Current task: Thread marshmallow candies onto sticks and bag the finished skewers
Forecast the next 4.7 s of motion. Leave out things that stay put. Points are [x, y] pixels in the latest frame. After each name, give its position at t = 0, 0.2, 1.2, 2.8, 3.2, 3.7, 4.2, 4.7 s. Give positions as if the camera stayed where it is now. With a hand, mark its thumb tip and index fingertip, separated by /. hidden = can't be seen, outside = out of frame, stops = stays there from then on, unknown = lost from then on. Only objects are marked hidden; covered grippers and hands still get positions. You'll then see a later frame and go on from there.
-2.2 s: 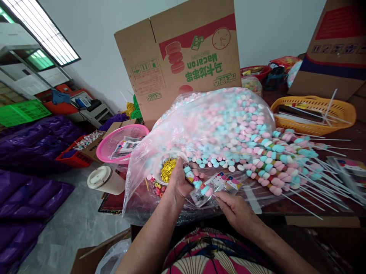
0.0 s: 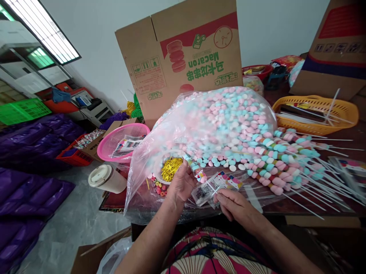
pastel marshmallow skewer: [198, 174] [194, 177] [194, 179] [196, 180] [196, 175] [198, 176] [207, 175] [205, 175]
clear printed candy wrapper: [193, 169] [188, 170] [187, 174] [189, 175] [190, 170] [195, 173] [204, 173] [202, 173]
left hand: [189, 161]/[195, 164] [191, 158]/[191, 163] [180, 156]/[188, 165] [180, 154]/[187, 164] [191, 161]/[202, 173] [212, 178]/[221, 188] [206, 177]/[207, 176] [203, 183]/[208, 181]
right hand: [216, 195]/[216, 206] [220, 197]/[222, 207] [223, 200]/[219, 203] [228, 201]/[221, 200] [221, 198]/[217, 205] [224, 193]/[219, 196] [229, 198]/[223, 202] [230, 198]/[224, 202]

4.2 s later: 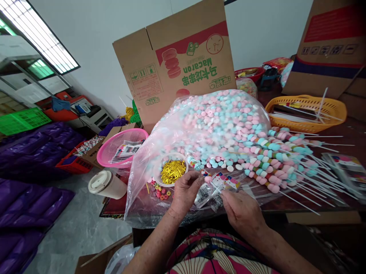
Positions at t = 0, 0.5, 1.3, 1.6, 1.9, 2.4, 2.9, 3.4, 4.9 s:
pastel marshmallow skewer: [204, 176] [203, 176] [202, 177] [201, 178] [202, 176] [201, 176] [194, 178] [198, 175] [192, 176]
clear printed candy wrapper: [201, 174] [199, 174] [199, 175] [197, 174] [197, 173] [199, 174] [191, 176] [196, 173] [188, 172]
left hand: [204, 178]/[204, 177] [201, 184]/[206, 182] [202, 184]/[204, 182] [198, 184]/[200, 187] [197, 179]/[199, 178] [200, 182]/[202, 182] [204, 191]/[206, 194] [198, 190]/[201, 189] [194, 183]/[188, 178]
right hand: [227, 197]/[221, 201] [227, 197]/[222, 201] [224, 202]/[219, 204] [226, 198]/[221, 202] [225, 196]/[221, 202] [223, 199]/[219, 198] [222, 197]/[219, 203] [220, 195]/[221, 206] [211, 200]/[209, 205]

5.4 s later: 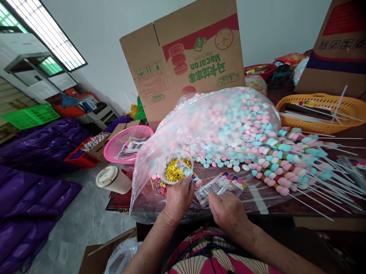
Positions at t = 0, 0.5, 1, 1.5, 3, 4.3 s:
pastel marshmallow skewer: [192, 176] [186, 175] [185, 173] [198, 169] [173, 176] [209, 191]
clear printed candy wrapper: [187, 170] [182, 172] [181, 168] [194, 165] [170, 174] [208, 193]
left hand: [192, 183]/[192, 184] [198, 188]/[200, 190] [175, 153]/[182, 154] [193, 178]/[186, 173] [189, 183]/[189, 190] [212, 178]/[216, 181]
right hand: [213, 197]/[212, 205] [211, 197]/[209, 204] [209, 197]/[207, 204] [216, 190]/[212, 193] [201, 195]/[197, 198] [217, 168]/[211, 167]

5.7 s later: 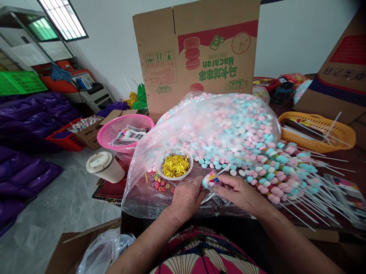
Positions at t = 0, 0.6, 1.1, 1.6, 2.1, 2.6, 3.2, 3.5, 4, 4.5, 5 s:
pastel marshmallow skewer: [208, 181] [203, 199] [210, 187] [208, 190] [203, 188] [202, 191] [200, 201] [182, 205] [150, 200] [168, 188] [179, 190]
clear printed candy wrapper: [208, 181] [202, 201] [210, 188] [207, 191] [203, 188] [200, 194] [200, 201] [182, 205] [150, 205] [168, 190] [179, 192]
gold twist tie: hidden hidden hidden hidden hidden hidden hidden hidden hidden [171, 179] [183, 181]
left hand: [207, 192]/[205, 181] [215, 177]/[213, 181] [215, 175]/[214, 180] [214, 179]/[216, 184] [210, 174]/[207, 180] [215, 196]/[211, 199] [203, 209]/[201, 213] [176, 207]/[181, 203] [151, 188]/[152, 191] [169, 186]/[173, 190] [178, 183]/[180, 193]
right hand: [213, 188]/[215, 193] [211, 189]/[221, 203] [210, 194]/[208, 195] [210, 188]/[222, 202] [227, 169]/[228, 174] [208, 181]/[211, 190] [206, 205]/[203, 207] [185, 192]/[188, 204] [174, 167]/[173, 165] [170, 183]/[178, 188] [181, 185]/[185, 189]

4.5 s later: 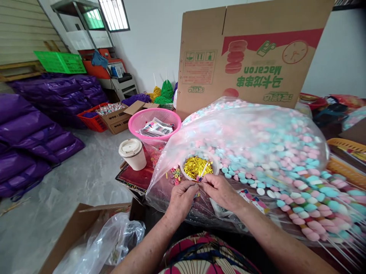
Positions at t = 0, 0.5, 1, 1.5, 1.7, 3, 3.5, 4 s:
pastel marshmallow skewer: [197, 188] [210, 194] [214, 215] [213, 221] [212, 220] [245, 181] hidden hidden
clear printed candy wrapper: [197, 190] [210, 196] [214, 218] [212, 224] [212, 223] [247, 179] hidden hidden
gold twist tie: [201, 180] [214, 186] [217, 194] [218, 198] [218, 196] hidden hidden hidden
clear printed candy wrapper: hidden hidden hidden hidden hidden [303, 213] [303, 213] [280, 203]
left hand: [198, 186]/[201, 191] [211, 186]/[210, 197] [220, 187]/[217, 193] [225, 187]/[217, 194] [225, 188]/[219, 194] [253, 194]/[248, 190] [254, 213]/[247, 216] [255, 201]/[248, 198]
right hand: [200, 184]/[207, 191] [212, 189]/[215, 194] [215, 189]/[224, 201] [222, 200]/[223, 210] [229, 199]/[223, 205] [240, 203]/[236, 199] outside/[361, 237] [315, 234]/[307, 230]

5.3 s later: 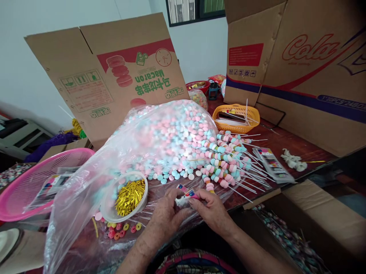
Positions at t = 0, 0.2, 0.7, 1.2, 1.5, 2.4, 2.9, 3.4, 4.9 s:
blue-ended marshmallow skewer: hidden hidden hidden [199, 187] [203, 195] [206, 196] [201, 206] [193, 213] [165, 201]
clear printed candy wrapper: [184, 197] [186, 194] [160, 213] [152, 221] [152, 227] [160, 222] [166, 220] [173, 219] [128, 193]
left hand: [188, 206]/[187, 201] [187, 203]/[185, 211] [162, 209]/[170, 202] [156, 209]/[165, 200] [158, 213]/[167, 207] [164, 216]/[174, 212] [172, 215]/[180, 210] [194, 231]/[184, 220] [134, 176]/[149, 178]
right hand: [190, 199]/[194, 209] [197, 188]/[207, 203] [241, 155]/[237, 154] [233, 187]/[218, 183] [240, 189]/[225, 187] [244, 191]/[226, 190] [237, 198]/[221, 196] [217, 209]/[216, 217] [185, 212]/[178, 208]

